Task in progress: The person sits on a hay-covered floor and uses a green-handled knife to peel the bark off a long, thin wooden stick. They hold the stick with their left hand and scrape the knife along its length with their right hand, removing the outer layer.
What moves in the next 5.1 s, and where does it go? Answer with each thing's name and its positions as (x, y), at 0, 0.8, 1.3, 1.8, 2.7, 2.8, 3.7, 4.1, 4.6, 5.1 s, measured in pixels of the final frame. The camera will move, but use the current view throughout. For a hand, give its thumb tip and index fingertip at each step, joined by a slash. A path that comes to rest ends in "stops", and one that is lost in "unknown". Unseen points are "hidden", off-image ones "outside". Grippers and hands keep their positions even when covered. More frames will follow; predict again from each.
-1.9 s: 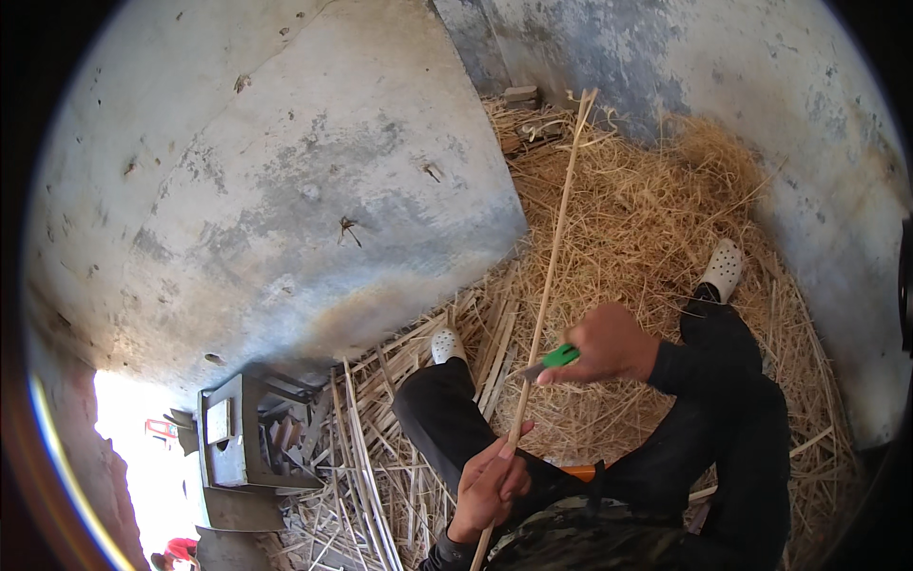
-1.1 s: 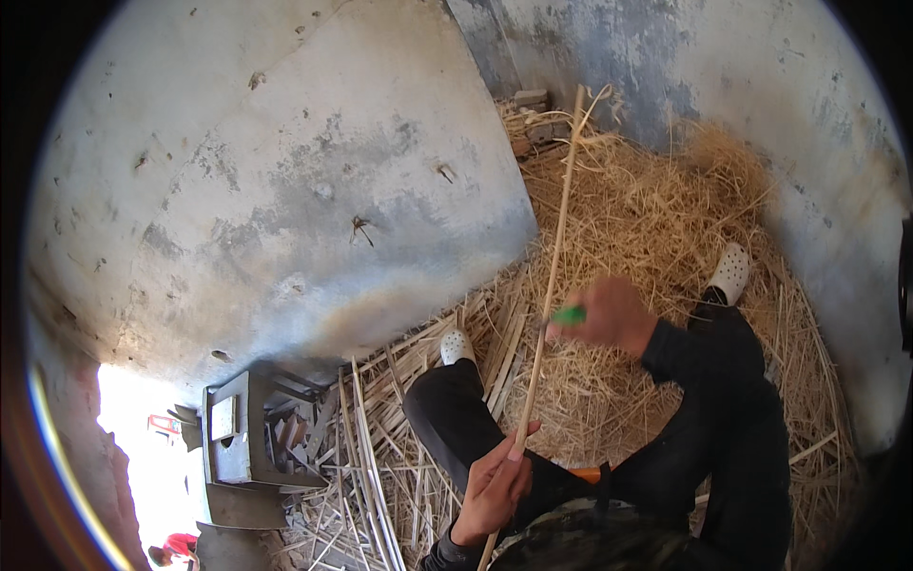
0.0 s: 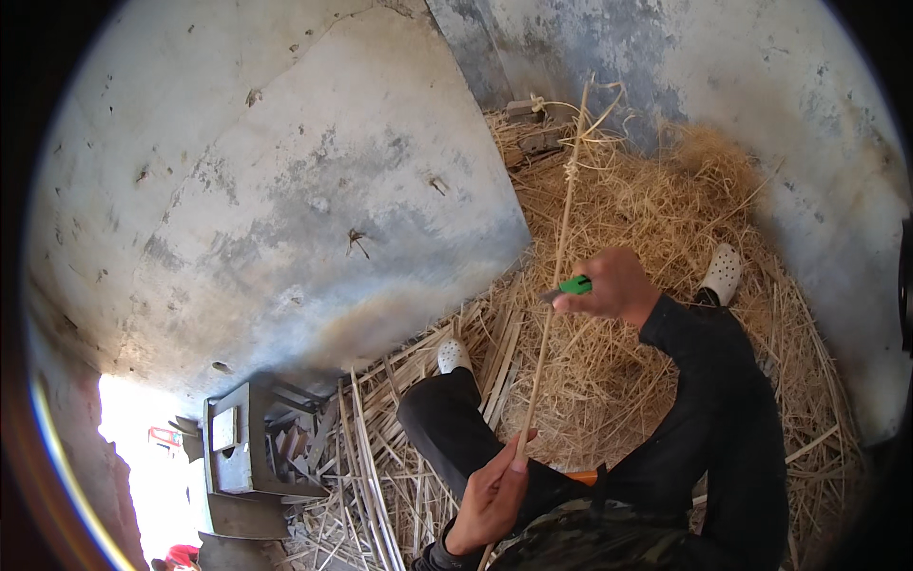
long thin wooden stick: (546, 328) (537, 326) (526, 317) (522, 322) (567, 326) (574, 324) (521, 325) (529, 326) stops
green-handled knife: (572, 287) (605, 240) (537, 363) (545, 302) (614, 185) (621, 189) (538, 370) (540, 347) (554, 267) (569, 257)
left hand: (524, 460)/(530, 432) (507, 443)/(536, 429) (498, 442)/(528, 425) (500, 444)/(526, 424) (523, 464)/(549, 448) (531, 469)/(557, 455) (500, 439)/(519, 418) (509, 441)/(523, 419) (510, 445)/(524, 423) (507, 449)/(521, 425)
right hand: (559, 309)/(599, 293) (584, 251)/(628, 261) (528, 390)/(573, 352) (529, 325)/(573, 312) (595, 188)/(632, 206) (606, 188)/(643, 207) (530, 384)/(574, 355) (529, 369)/(578, 341) (534, 287)/(580, 287) (550, 271)/(596, 283)

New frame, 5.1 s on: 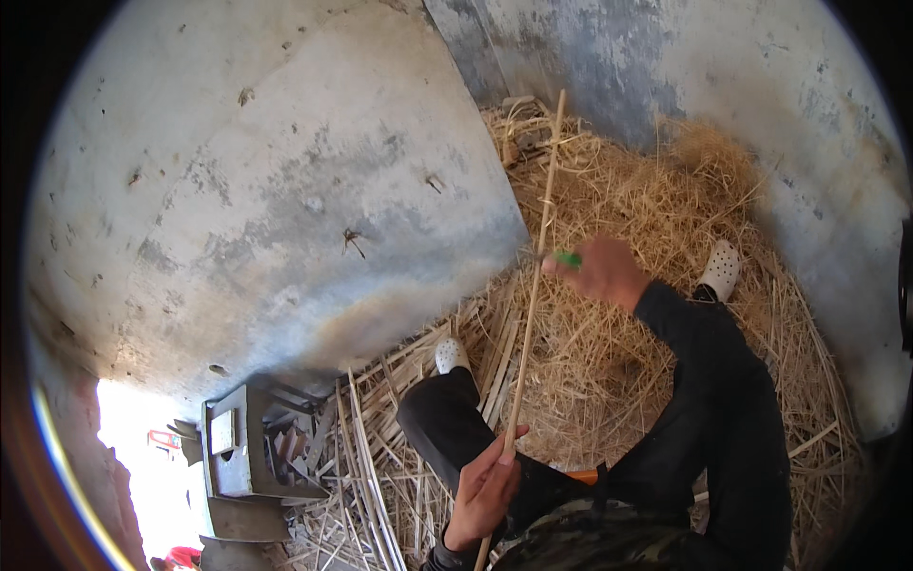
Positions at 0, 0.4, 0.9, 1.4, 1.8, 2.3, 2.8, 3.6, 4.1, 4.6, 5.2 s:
long thin wooden stick: (529, 328) (520, 327) (532, 320) (556, 315) (592, 323) (546, 324) (512, 321) (518, 317) (541, 330) (576, 333) (535, 318)
green-handled knife: (565, 258) (545, 308) (548, 321) (595, 192) (636, 177) (612, 221) (542, 300) (534, 321) (573, 233) (624, 188) (558, 320)
left hand: (507, 454)/(520, 429) (506, 447)/(517, 425) (513, 453)/(524, 429) (529, 468)/(544, 445) (547, 468)/(566, 449) (518, 439)/(545, 427) (495, 437)/(524, 426) (502, 447)/(525, 432) (520, 466)/(540, 451) (538, 463)/(561, 451) (511, 445)/(539, 439)
right hand: (546, 273)/(593, 284) (527, 335)/(571, 325) (533, 343)/(578, 322) (580, 194)/(618, 209) (620, 175)/(655, 195) (589, 219)/(621, 250) (522, 325)/(575, 311) (525, 331)/(573, 317) (554, 247)/(596, 253) (608, 184)/(643, 205) (543, 343)/(590, 330)

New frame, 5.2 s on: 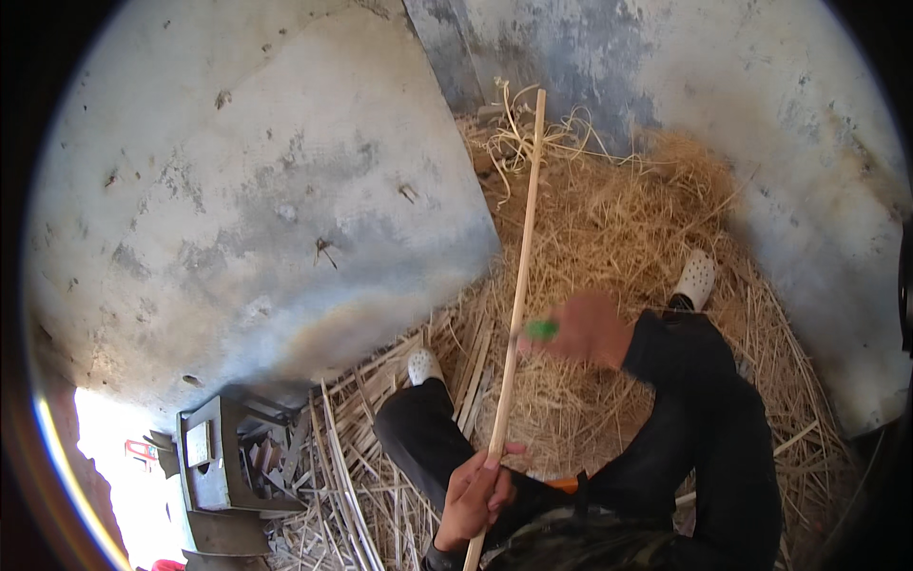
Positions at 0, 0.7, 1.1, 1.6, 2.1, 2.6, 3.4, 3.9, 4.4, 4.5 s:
long thin wooden stick: (515, 328) (513, 343) (510, 341) (549, 334) (518, 325) (521, 332) (510, 336) (539, 337) (572, 331) (540, 330)
green-handled knife: (538, 330) (524, 400) (528, 371) (583, 214) (555, 335) (549, 285) (532, 324) (581, 236) (628, 189) (612, 233)
left hand: (491, 457)/(520, 450) (492, 452)/(490, 478) (488, 455)/(485, 485) (511, 474)/(511, 501) (494, 445)/(505, 469) (488, 452)/(505, 479) (491, 452)/(505, 476) (502, 469)/(514, 496) (525, 461)/(540, 486) (505, 453)/(524, 477)
right hand: (522, 353)/(570, 340) (517, 415)/(559, 383) (518, 391)/(558, 359) (569, 225)/(604, 234) (541, 356)/(580, 338) (524, 338)/(565, 323) (517, 327)/(560, 320) (561, 254)/(592, 257) (610, 184)/(643, 214) (585, 226)/(620, 258)

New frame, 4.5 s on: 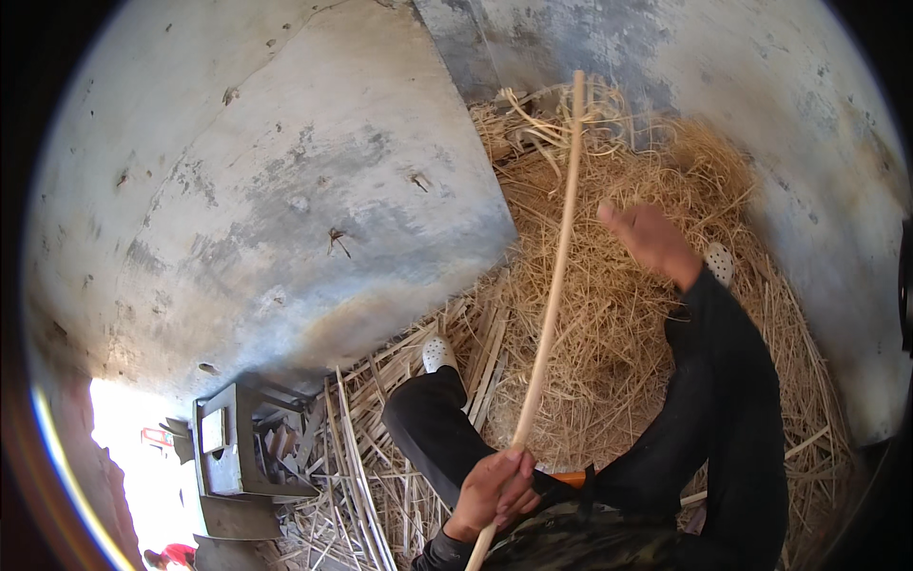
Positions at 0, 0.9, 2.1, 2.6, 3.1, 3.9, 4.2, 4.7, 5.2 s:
long thin wooden stick: (551, 321) (536, 309) (574, 335) (535, 319) (530, 323) (559, 331) (540, 326) (540, 327) (563, 322)
green-handled knife: (628, 223) (548, 356) (636, 174) (563, 329) (555, 307) (614, 210) (567, 297) (578, 236) (629, 192)
left hand: (509, 446)/(526, 472) (503, 447)/(517, 468) (532, 473)/(540, 491) (500, 443)/(517, 462) (501, 457)/(514, 472) (522, 471)/(535, 484) (515, 466)/(527, 476) (519, 474)/(533, 477) (519, 464)/(547, 460)
right hand: (599, 215)/(636, 248) (535, 384)/(581, 348) (618, 180)/(652, 197) (548, 356)/(592, 340) (542, 324)/(588, 308) (586, 228)/(622, 250) (548, 319)/(597, 305) (565, 247)/(607, 240) (604, 184)/(640, 217)

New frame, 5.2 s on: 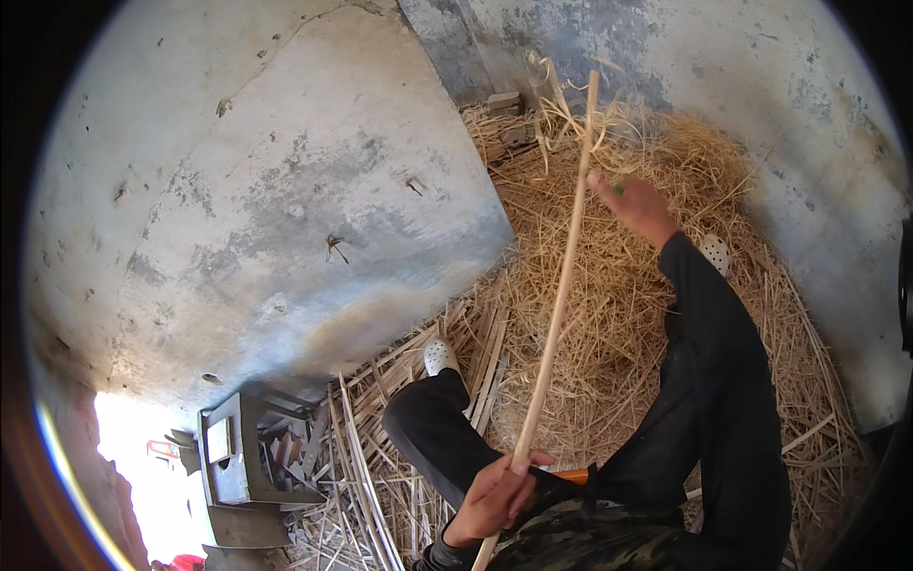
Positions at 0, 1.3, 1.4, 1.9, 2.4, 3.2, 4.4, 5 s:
long thin wooden stick: (556, 323) (521, 328) (517, 330) (530, 342) (529, 337) (510, 326) (516, 318) (514, 314)
green-handled knife: (616, 190) (542, 324) (537, 346) (565, 213) (569, 216) (540, 276) (547, 337) (538, 328)
left hand: (519, 464)/(547, 460) (509, 459)/(526, 438) (509, 459)/(525, 437) (507, 467)/(525, 447) (504, 470)/(521, 447) (498, 463)/(516, 442) (490, 461)/(523, 450) (493, 460)/(521, 456)
right hand: (592, 184)/(629, 214) (533, 324)/(579, 315) (529, 345)/(574, 326) (535, 264)/(581, 272) (538, 253)/(580, 264) (530, 280)/(577, 282) (533, 350)/(578, 333) (528, 325)/(573, 318)

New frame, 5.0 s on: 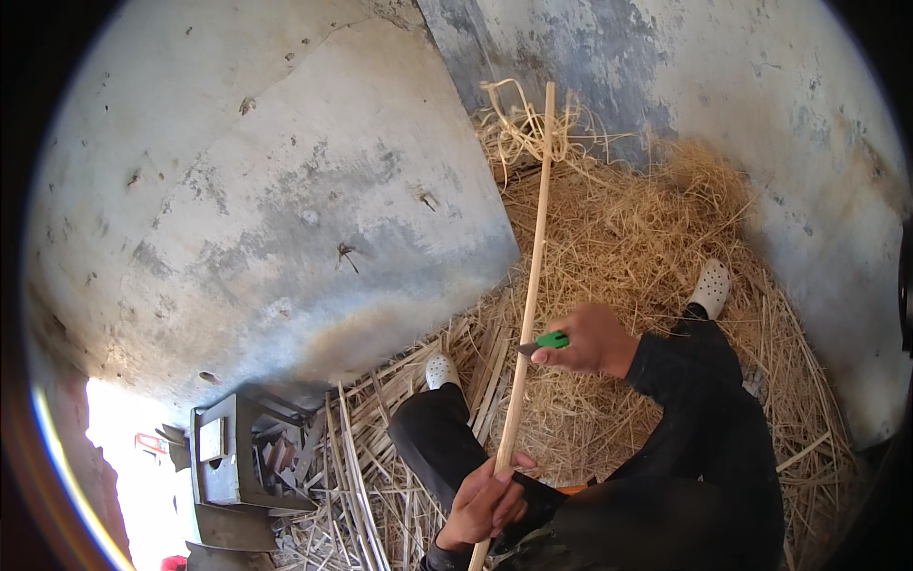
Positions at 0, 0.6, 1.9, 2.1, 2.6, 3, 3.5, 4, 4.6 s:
long thin wooden stick: (528, 325) (545, 332) (524, 312) (531, 330) (530, 339) (523, 348) (529, 341) (546, 357) (528, 349)
green-handled knife: (548, 341) (577, 249) (580, 281) (556, 314) (542, 363) (536, 357) (565, 286) (610, 231) (538, 371)
left hand: (503, 465)/(529, 462) (520, 476)/(545, 472) (528, 363)/(536, 353) (527, 390)/(536, 378) (521, 427)/(535, 414) (518, 434)/(516, 414) (518, 435)/(514, 414) (524, 458)/(534, 443) (512, 440)/(525, 423)
right hand: (540, 337)/(580, 333) (570, 254)/(605, 256) (552, 285)/(583, 307) (545, 317)/(589, 316) (537, 365)/(583, 347) (530, 363)/(574, 346) (548, 315)/(589, 313) (598, 236)/(637, 255) (533, 377)/(580, 358)

